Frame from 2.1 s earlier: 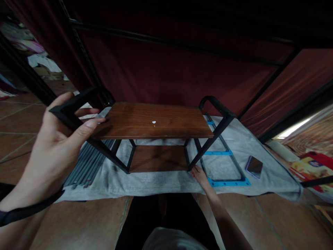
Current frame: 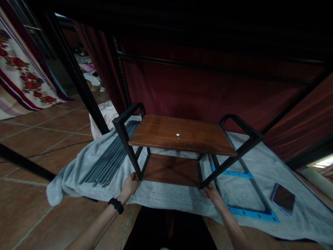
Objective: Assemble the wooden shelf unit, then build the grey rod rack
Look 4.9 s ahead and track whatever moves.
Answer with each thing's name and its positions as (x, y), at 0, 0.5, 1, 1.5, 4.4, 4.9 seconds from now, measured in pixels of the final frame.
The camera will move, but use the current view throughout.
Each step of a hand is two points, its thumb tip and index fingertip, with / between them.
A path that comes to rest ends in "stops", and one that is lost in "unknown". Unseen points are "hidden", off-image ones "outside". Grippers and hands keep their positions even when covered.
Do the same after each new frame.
wooden shelf unit with black frame: (177, 144) (177, 145) (184, 147) (191, 146) (188, 149) (322, 241)

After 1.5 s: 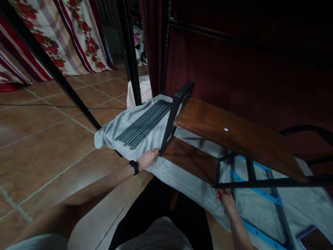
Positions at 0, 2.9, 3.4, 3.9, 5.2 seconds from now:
wooden shelf unit with black frame: (217, 142) (233, 145) outside hidden outside
right hand: (218, 187)/(217, 190) outside unknown

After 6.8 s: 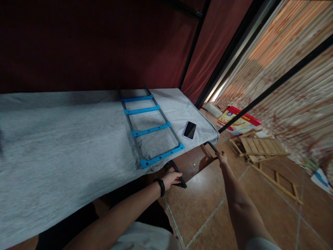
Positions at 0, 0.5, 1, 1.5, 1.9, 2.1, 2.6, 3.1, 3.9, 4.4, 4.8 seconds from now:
left hand: (182, 174)/(180, 172) (179, 174)/(177, 173) (183, 175)/(181, 174) (183, 175)/(182, 173) (182, 175)/(180, 174) (182, 176)/(181, 176) (181, 177)/(179, 177) (184, 172)/(181, 172) (184, 176)/(182, 175) (174, 180)/(173, 182) (134, 182)/(135, 188)
right hand: (215, 153)/(219, 149) (213, 155)/(215, 154) (215, 154)/(217, 154) (215, 155)/(218, 155) (214, 156)/(216, 157) (213, 156)/(215, 157) (214, 156)/(216, 157) (216, 155)/(218, 156) (216, 157)/(216, 158) (221, 162)/(223, 163) unknown

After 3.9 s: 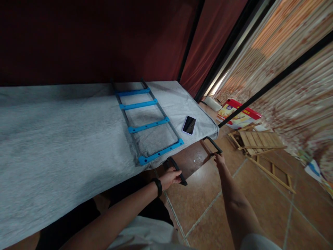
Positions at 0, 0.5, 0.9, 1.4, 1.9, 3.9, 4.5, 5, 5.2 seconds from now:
blue and grey ladder-like rack frame: (145, 116) (145, 116) (145, 116) (143, 119) (144, 118) (44, 146) (41, 144) (34, 150) (34, 149)
left hand: (183, 171)/(181, 171) (173, 177)/(172, 178) (132, 180)/(134, 185) (85, 185)/(94, 184) (79, 185)/(92, 185) outside outside outside outside
right hand: (215, 152)/(215, 153) (220, 157)/(222, 158) unknown

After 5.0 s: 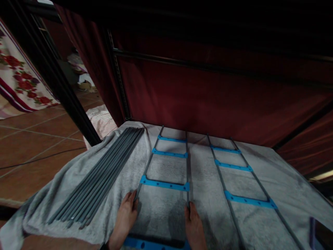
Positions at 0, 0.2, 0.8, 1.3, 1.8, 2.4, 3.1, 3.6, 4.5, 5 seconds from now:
grey rod: hidden hidden hidden hidden (125, 160) (184, 163) (224, 167) (230, 143) (216, 125) (211, 123)
left hand: (135, 198)/(137, 192) (136, 198)/(139, 192) (136, 198)/(138, 190) (124, 189)/(123, 183) (111, 186)/(109, 183) (162, 199)/(163, 199) (145, 184)/(145, 178) stops
right hand: (187, 207)/(186, 204) (188, 210)/(187, 205) (187, 210)/(189, 202) (192, 205)/(192, 199) (195, 203)/(193, 199) (200, 195)/(196, 191) (214, 170)/(215, 173) (213, 146)/(215, 155) (201, 131)/(202, 141) (195, 133)/(198, 141)

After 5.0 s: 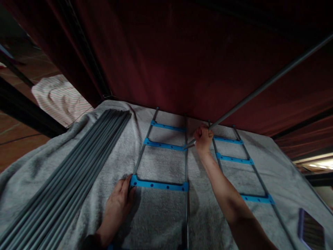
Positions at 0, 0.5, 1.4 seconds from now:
grey rod: (229, 114) (212, 112) (212, 111)
right hand: (202, 125)/(204, 136) (192, 127)/(197, 136) (187, 129)/(192, 133)

